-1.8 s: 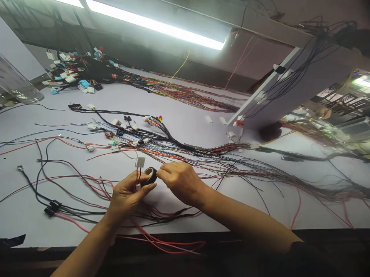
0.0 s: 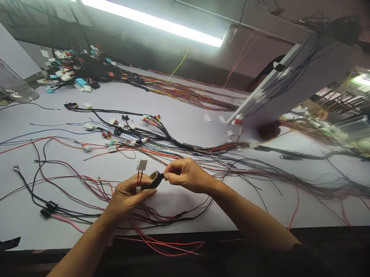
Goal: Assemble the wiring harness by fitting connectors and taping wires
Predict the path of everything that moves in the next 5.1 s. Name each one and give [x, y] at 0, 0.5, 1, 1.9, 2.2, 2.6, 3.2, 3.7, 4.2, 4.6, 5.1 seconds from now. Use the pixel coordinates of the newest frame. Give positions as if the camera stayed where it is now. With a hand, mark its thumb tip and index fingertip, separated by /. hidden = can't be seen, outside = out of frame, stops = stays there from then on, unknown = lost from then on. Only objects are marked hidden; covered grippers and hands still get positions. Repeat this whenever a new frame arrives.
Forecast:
black tape roll: [156, 179] [153, 186] [144, 184] [124, 182] [133, 184] [141, 204] stops
red wire bundle with white connector and sleeve: [139, 182] [137, 184] [120, 186] [114, 182] [104, 187] [110, 183] [108, 183] [107, 193] [112, 186] [106, 185] [102, 191]
left hand: [153, 191]/[154, 186] [151, 195]/[153, 187] [118, 177]/[128, 172] [116, 176]/[123, 168] [108, 179]/[117, 173] [110, 177]/[120, 169] [108, 176]/[123, 176] [107, 182]/[121, 184] [115, 181]/[125, 178] [110, 182]/[118, 179] [105, 191]/[113, 187]
right hand: [165, 179]/[165, 181] [166, 183]/[167, 186] [157, 179]/[157, 184] [137, 173]/[135, 176] [147, 176]/[147, 179] [155, 165]/[150, 169] [83, 156]/[103, 172] [79, 162]/[92, 171] [93, 156]/[104, 164] [142, 162]/[143, 170] [154, 194]/[151, 196]

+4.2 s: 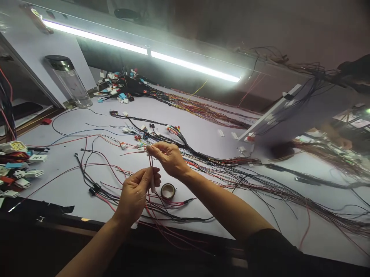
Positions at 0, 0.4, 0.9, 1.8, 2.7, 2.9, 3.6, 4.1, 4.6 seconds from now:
black tape roll: [168, 192] [168, 192] [169, 192] [163, 169] [167, 176] [166, 172] [165, 163] [165, 172] [166, 172]
red wire bundle with white connector and sleeve: [152, 172] [145, 172] [142, 176] [147, 172] [149, 173] [156, 177] [149, 173] [158, 177] [160, 176]
left hand: [154, 169]/[157, 170] [149, 170]/[151, 170] [146, 175]/[147, 176] [150, 169]/[151, 166] [152, 170]/[154, 168] [158, 172]/[160, 169] [153, 169]/[155, 166] [160, 175]/[164, 167] [162, 175]/[168, 179]
right hand: [147, 148]/[148, 155] [170, 160]/[169, 167] [177, 188]/[173, 190] [164, 171]/[165, 173] [166, 163]/[170, 175] [163, 157]/[166, 170] [163, 168]/[163, 171] [164, 169]/[170, 179] [164, 169]/[172, 182]

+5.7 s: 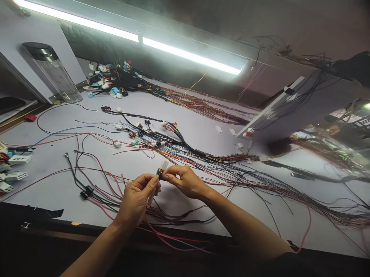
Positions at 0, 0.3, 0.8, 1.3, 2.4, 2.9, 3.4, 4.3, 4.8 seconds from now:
black tape roll: [161, 175] [160, 176] [154, 171] [151, 180] [156, 178] hidden hidden [169, 166] [150, 183]
red wire bundle with white connector and sleeve: [156, 183] [157, 183] [156, 185] [148, 187] [150, 185] [151, 188] [151, 187] [134, 179] [135, 179]
left hand: [159, 178]/[158, 182] [160, 177]/[159, 179] [163, 180]/[155, 182] [155, 181]/[153, 175] [153, 173]/[153, 174] [158, 181]/[155, 178] [155, 177]/[153, 178] [137, 168]/[136, 166] [139, 168]/[134, 165]
right hand: [161, 177]/[162, 181] [164, 164]/[160, 177] [150, 174]/[156, 173] [150, 196]/[153, 188] [154, 182]/[160, 189] [158, 183]/[159, 189] [156, 181]/[161, 191] [159, 172]/[163, 174] [140, 189]/[145, 189]

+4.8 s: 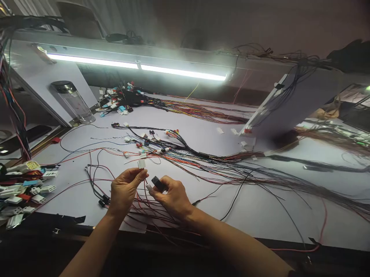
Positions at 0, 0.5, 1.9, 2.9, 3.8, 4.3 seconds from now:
black tape roll: [158, 185] [161, 181] [183, 141] [194, 165] [194, 163] [191, 166]
red wire bundle with white connector and sleeve: [145, 182] [148, 176] [170, 164] [185, 167] stops
left hand: [147, 172]/[143, 169] [149, 169]/[150, 172] [172, 177]/[172, 173] [179, 176]/[183, 175] [184, 176]/[187, 181] [183, 178]/[184, 178]
right hand: [150, 190]/[155, 191] [153, 187]/[159, 186] [173, 143]/[180, 145] [185, 169]/[191, 172] [187, 165]/[192, 169] [184, 167]/[188, 169]

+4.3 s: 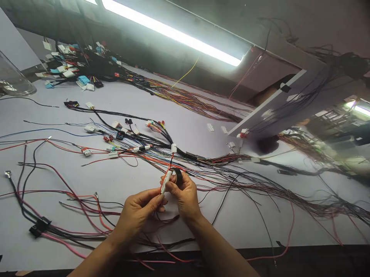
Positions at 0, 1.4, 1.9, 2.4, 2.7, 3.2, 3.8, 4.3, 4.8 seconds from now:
black tape roll: [176, 177] [144, 177] stops
red wire bundle with white connector and sleeve: [167, 177] [123, 168] [123, 167] [124, 165] [124, 164] [131, 171] [135, 180] [144, 173] [145, 173]
left hand: [164, 196]/[166, 191] [133, 183]/[135, 185] [134, 182]/[133, 185] unknown
right hand: [167, 183]/[172, 182] [143, 152]/[143, 147] [145, 141]/[148, 138] [144, 132]/[147, 129] [140, 146]/[141, 150] [129, 179]/[132, 184] [128, 166]/[127, 167] [142, 155]/[138, 160] [142, 154]/[138, 159]

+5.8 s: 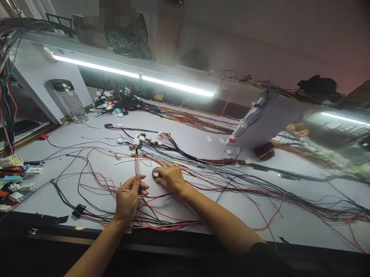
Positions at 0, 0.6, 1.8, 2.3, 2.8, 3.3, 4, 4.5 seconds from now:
black tape roll: [157, 173] [158, 173] [159, 178] [160, 178] [156, 179] [157, 178] [158, 181] [163, 167]
red wire bundle with white connector and sleeve: [137, 163] [143, 159] [154, 163] [154, 166] [154, 166] [153, 166] [149, 166] [149, 161]
left hand: [140, 176]/[143, 178] [146, 172]/[149, 172] [152, 176]/[156, 182] [153, 178]/[157, 181] [154, 179]/[158, 179] [153, 179]/[157, 182] [149, 179]/[153, 179] [152, 175]/[155, 171]
right hand: [156, 179]/[156, 175] [162, 177]/[163, 177] [164, 176]/[166, 179] [164, 172]/[162, 172] [158, 176]/[161, 180] [164, 174]/[162, 178] [163, 176]/[158, 173] [163, 172]/[164, 171]

